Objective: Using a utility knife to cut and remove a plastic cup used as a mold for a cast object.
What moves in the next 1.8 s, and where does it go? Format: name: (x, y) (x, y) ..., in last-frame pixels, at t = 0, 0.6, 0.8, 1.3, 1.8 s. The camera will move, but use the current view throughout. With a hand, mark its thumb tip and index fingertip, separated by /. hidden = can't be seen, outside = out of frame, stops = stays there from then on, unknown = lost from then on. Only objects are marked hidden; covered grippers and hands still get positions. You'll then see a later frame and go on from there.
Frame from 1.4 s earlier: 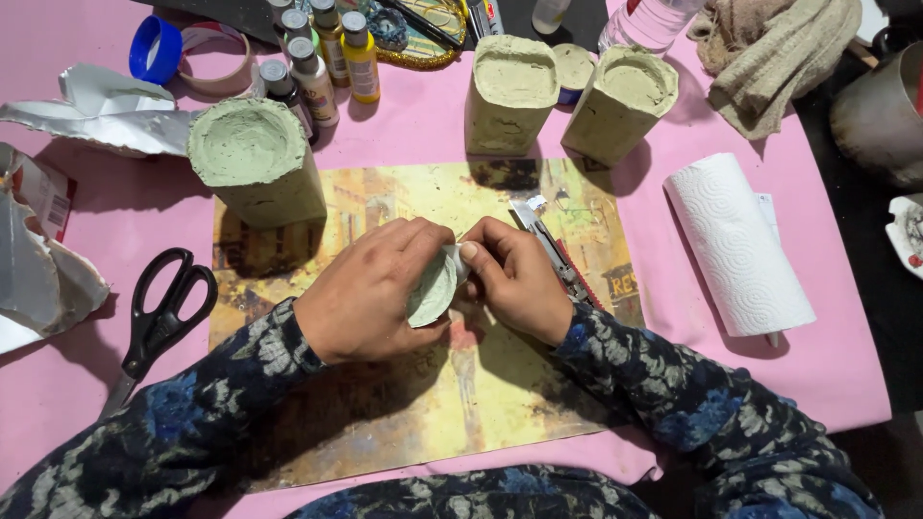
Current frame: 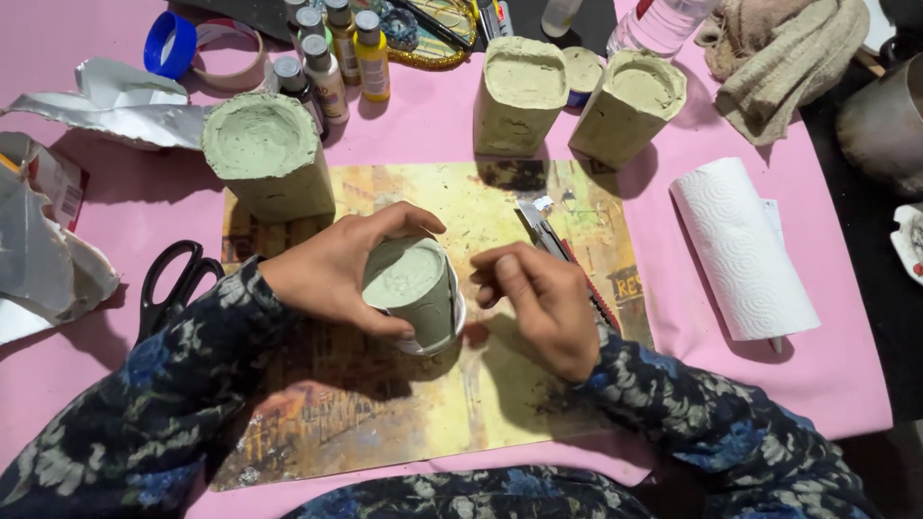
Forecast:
plastic cup mold with green cast: (414, 294) (424, 298) (436, 287) (423, 278) (426, 273)
left hand: (408, 335)/(437, 227) (407, 322)/(452, 205) (413, 267)/(435, 189) (434, 261)/(410, 205) (426, 250)/(415, 205)
right hand: (502, 263)/(480, 265) (448, 353)/(460, 263) (447, 332)/(478, 260) (454, 330)/(472, 255) (561, 283)/(590, 270)

